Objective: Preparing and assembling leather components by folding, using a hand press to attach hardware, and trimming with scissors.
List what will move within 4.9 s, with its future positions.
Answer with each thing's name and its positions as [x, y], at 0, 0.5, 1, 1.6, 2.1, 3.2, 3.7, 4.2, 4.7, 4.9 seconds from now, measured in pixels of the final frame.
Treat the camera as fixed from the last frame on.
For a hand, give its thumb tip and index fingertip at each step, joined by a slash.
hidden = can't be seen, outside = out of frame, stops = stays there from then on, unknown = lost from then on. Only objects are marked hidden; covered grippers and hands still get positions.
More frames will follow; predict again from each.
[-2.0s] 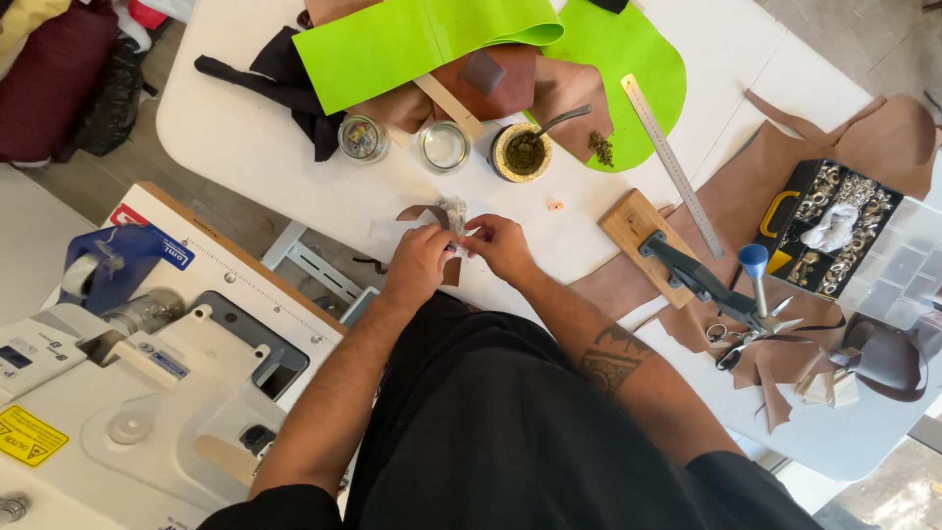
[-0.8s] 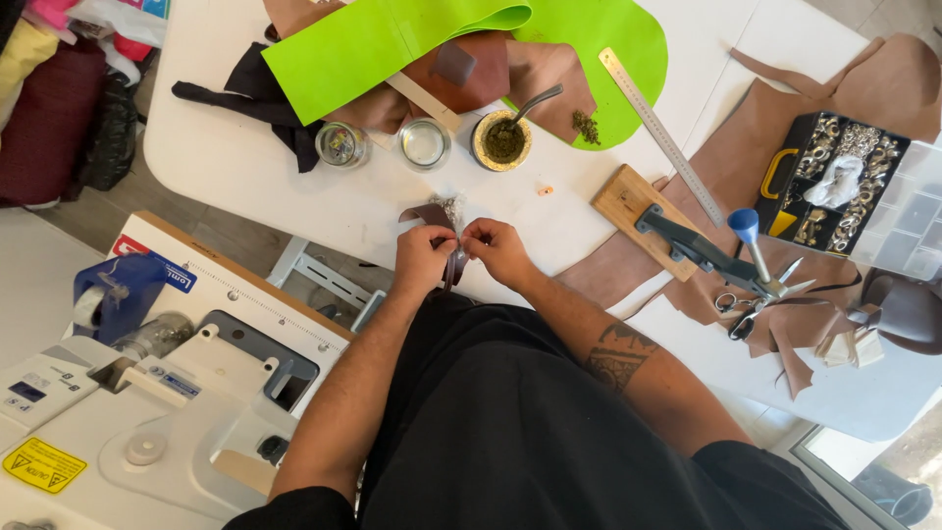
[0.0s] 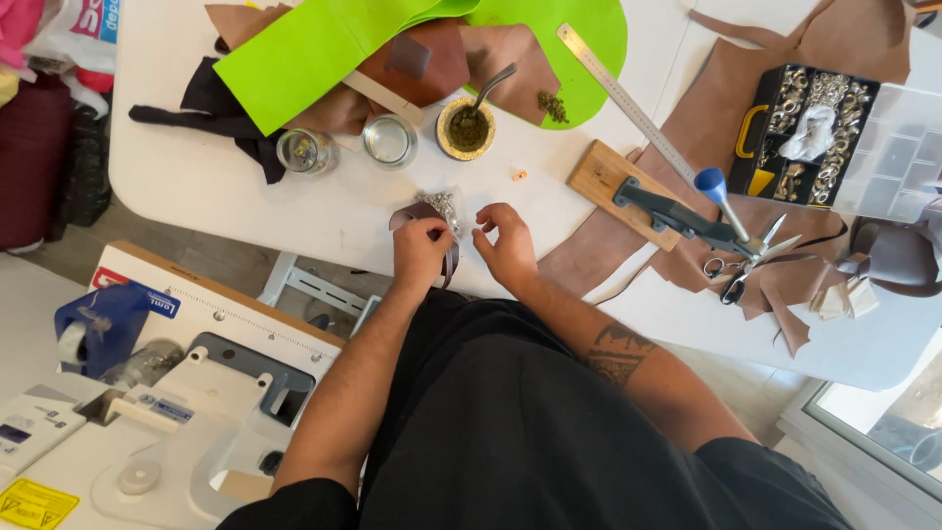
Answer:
dark brown leather strip with thin handle: [433, 228] [441, 228] [443, 225] [435, 223] [430, 219] [398, 244] [400, 249] [395, 256] [399, 263] [432, 266]
small clear bag of silver rivets: [437, 206] [437, 206] [437, 206] [444, 215] [443, 211] [425, 204] [430, 203] [437, 203] [462, 205] [462, 205]
left hand: [451, 232]/[450, 229] [456, 232]/[455, 229] [452, 240]/[455, 240] [438, 237]/[440, 224] [437, 240]/[439, 227] [407, 267]/[406, 260] [409, 273]/[408, 267] [406, 280]/[405, 276] [411, 285]/[407, 277] [438, 285]/[435, 280]
right hand: [478, 232]/[481, 222] [465, 230]/[468, 228] [480, 227]/[474, 226] [484, 217]/[470, 225] [479, 222]/[471, 225] [451, 209]/[451, 212] [461, 214]/[461, 215] [458, 201]/[459, 208] [488, 219]/[476, 214] [515, 255]/[511, 249]

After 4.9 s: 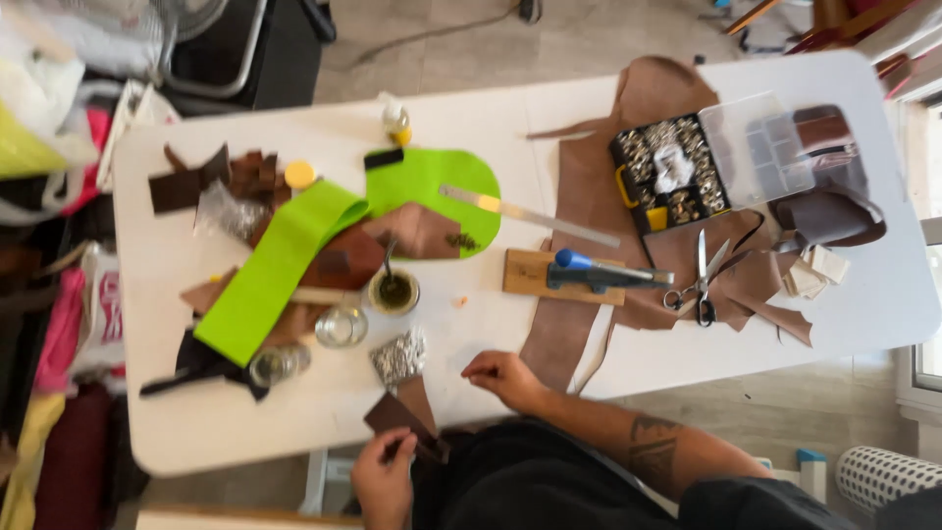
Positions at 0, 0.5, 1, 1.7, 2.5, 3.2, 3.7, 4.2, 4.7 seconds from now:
dark brown leather strip with thin handle: [400, 423] [449, 389] [464, 370] [465, 360] [468, 360] [469, 363] [476, 359] [478, 359] [487, 353]
left hand: [411, 437]/[408, 434] [472, 401]/[461, 394] [486, 390]/[475, 376] [497, 379]/[491, 370] [500, 379]/[496, 374] [499, 380]/[496, 374] [505, 379]/[501, 372] [508, 378]/[484, 360] [515, 378]/[501, 355]
right hand: [470, 379]/[464, 376] [476, 414]/[474, 406] [497, 395]/[495, 389] [500, 380]/[503, 377] [507, 378]/[509, 378] [501, 378]/[512, 366] [500, 381]/[505, 348] [507, 382]/[503, 345] [520, 382]/[512, 335]

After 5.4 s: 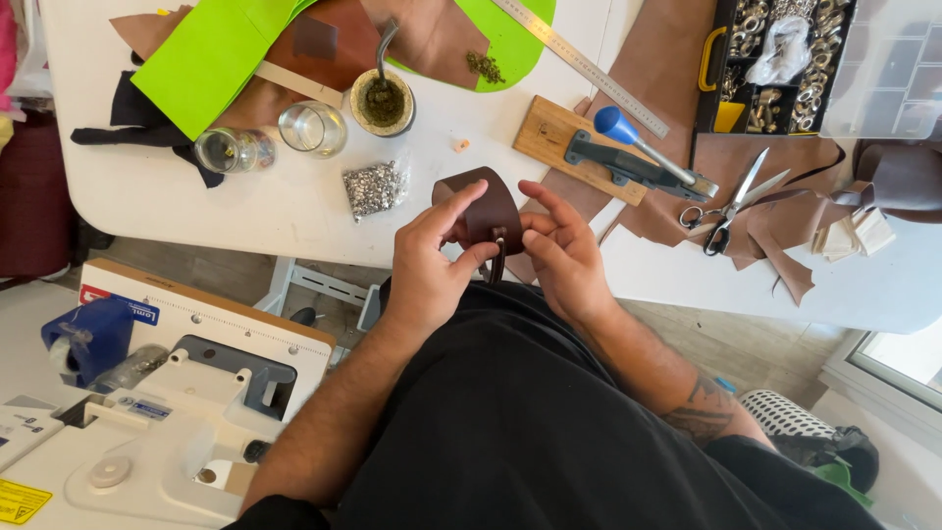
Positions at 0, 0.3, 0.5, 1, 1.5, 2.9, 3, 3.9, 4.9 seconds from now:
dark brown leather strip with thin handle: [484, 213] [498, 208] [505, 208] [520, 218] [526, 227] [574, 262] [571, 260] [530, 239] [542, 237]
left hand: [498, 245]/[483, 180] [505, 252]/[508, 185] [495, 252]/[512, 195] [506, 259]/[530, 208] [519, 267]/[521, 206] [559, 285]/[553, 265] [543, 279]/[540, 257] [464, 241]/[466, 229] [500, 237]/[500, 229]
right hand: [523, 236]/[523, 178] [497, 250]/[500, 225] [496, 254]/[497, 233] [509, 264]/[510, 245] [518, 254]/[516, 241] [600, 242]/[603, 250] [606, 239]/[609, 248] [586, 250]/[592, 262] [604, 263]/[601, 270]

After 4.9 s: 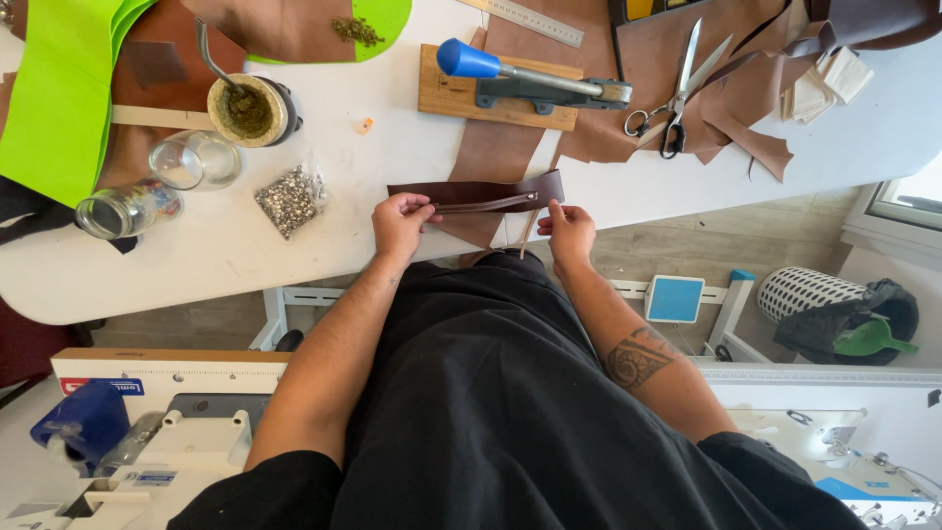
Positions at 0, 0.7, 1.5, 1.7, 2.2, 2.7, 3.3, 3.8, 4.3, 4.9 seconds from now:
dark brown leather strip with thin handle: [477, 196] [475, 196] [489, 193] [493, 191] [485, 192] [490, 190] [496, 189] stops
left hand: [433, 209]/[430, 200] [439, 207]/[438, 199] [436, 199]/[438, 182] [442, 203]/[439, 182] [435, 203]/[430, 190] [487, 204]/[483, 198] [486, 200]/[482, 192] stops
right hand: [553, 202]/[553, 210] [456, 211]/[457, 198] [452, 209]/[455, 204] [468, 205]/[470, 202] [498, 196]/[499, 195] [499, 186]/[502, 188] [562, 188]/[558, 175] [544, 193]/[544, 184] [544, 184]/[549, 187] [546, 194]/[545, 176]

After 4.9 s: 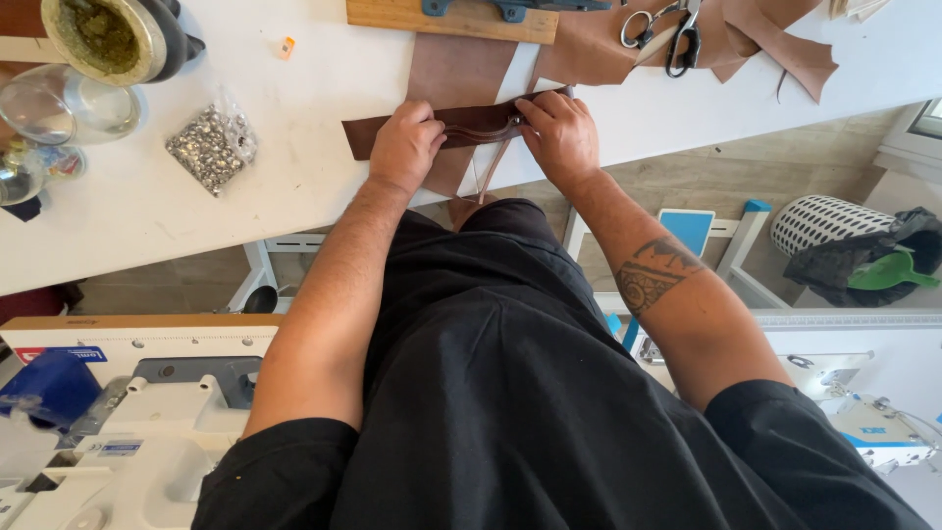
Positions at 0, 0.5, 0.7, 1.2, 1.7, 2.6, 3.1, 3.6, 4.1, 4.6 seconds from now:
dark brown leather strip with thin handle: [462, 125] [461, 124] [462, 122] [468, 118] [470, 108] [457, 109] [462, 101] [485, 113] [496, 113] [501, 107]
left hand: [440, 134]/[437, 132] [440, 136]/[437, 132] [440, 134]/[435, 135] [444, 133]/[435, 132] [449, 116]/[441, 111] [446, 104]/[447, 105] [448, 104]/[448, 105] [442, 123]/[436, 110] [455, 124]/[451, 101] [449, 124]/[448, 107]
right hand: [521, 125]/[518, 102] [520, 118]/[513, 108] [519, 129]/[522, 102] [488, 174]/[490, 162] [451, 139]/[465, 131] [451, 133]/[452, 143] [454, 110]/[453, 116] [462, 153]/[466, 153] [457, 177]/[463, 171] [506, 137]/[536, 113]

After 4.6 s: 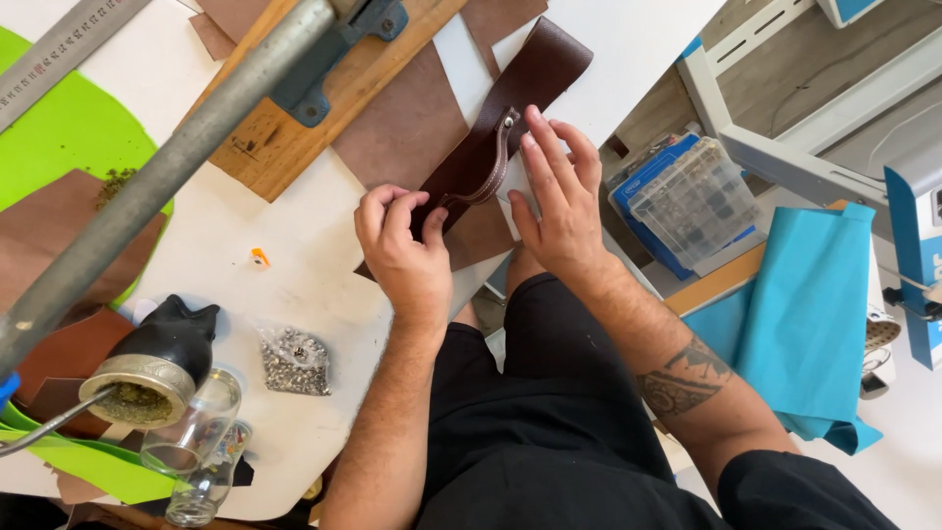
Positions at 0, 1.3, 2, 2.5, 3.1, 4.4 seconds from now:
dark brown leather strip with thin handle: [480, 153] [470, 159] [465, 175] [475, 175] [447, 224] [450, 283]
left hand: [447, 209]/[427, 202] [437, 208]/[428, 214] [443, 216]/[418, 217] [453, 210]/[434, 208] [422, 229]/[428, 231] [395, 282]/[321, 245]
right hand: [512, 191]/[523, 133] [506, 180]/[504, 132] [616, 196]/[609, 152] [575, 194]/[546, 174] [420, 170]/[400, 158] [433, 303]/[437, 287]

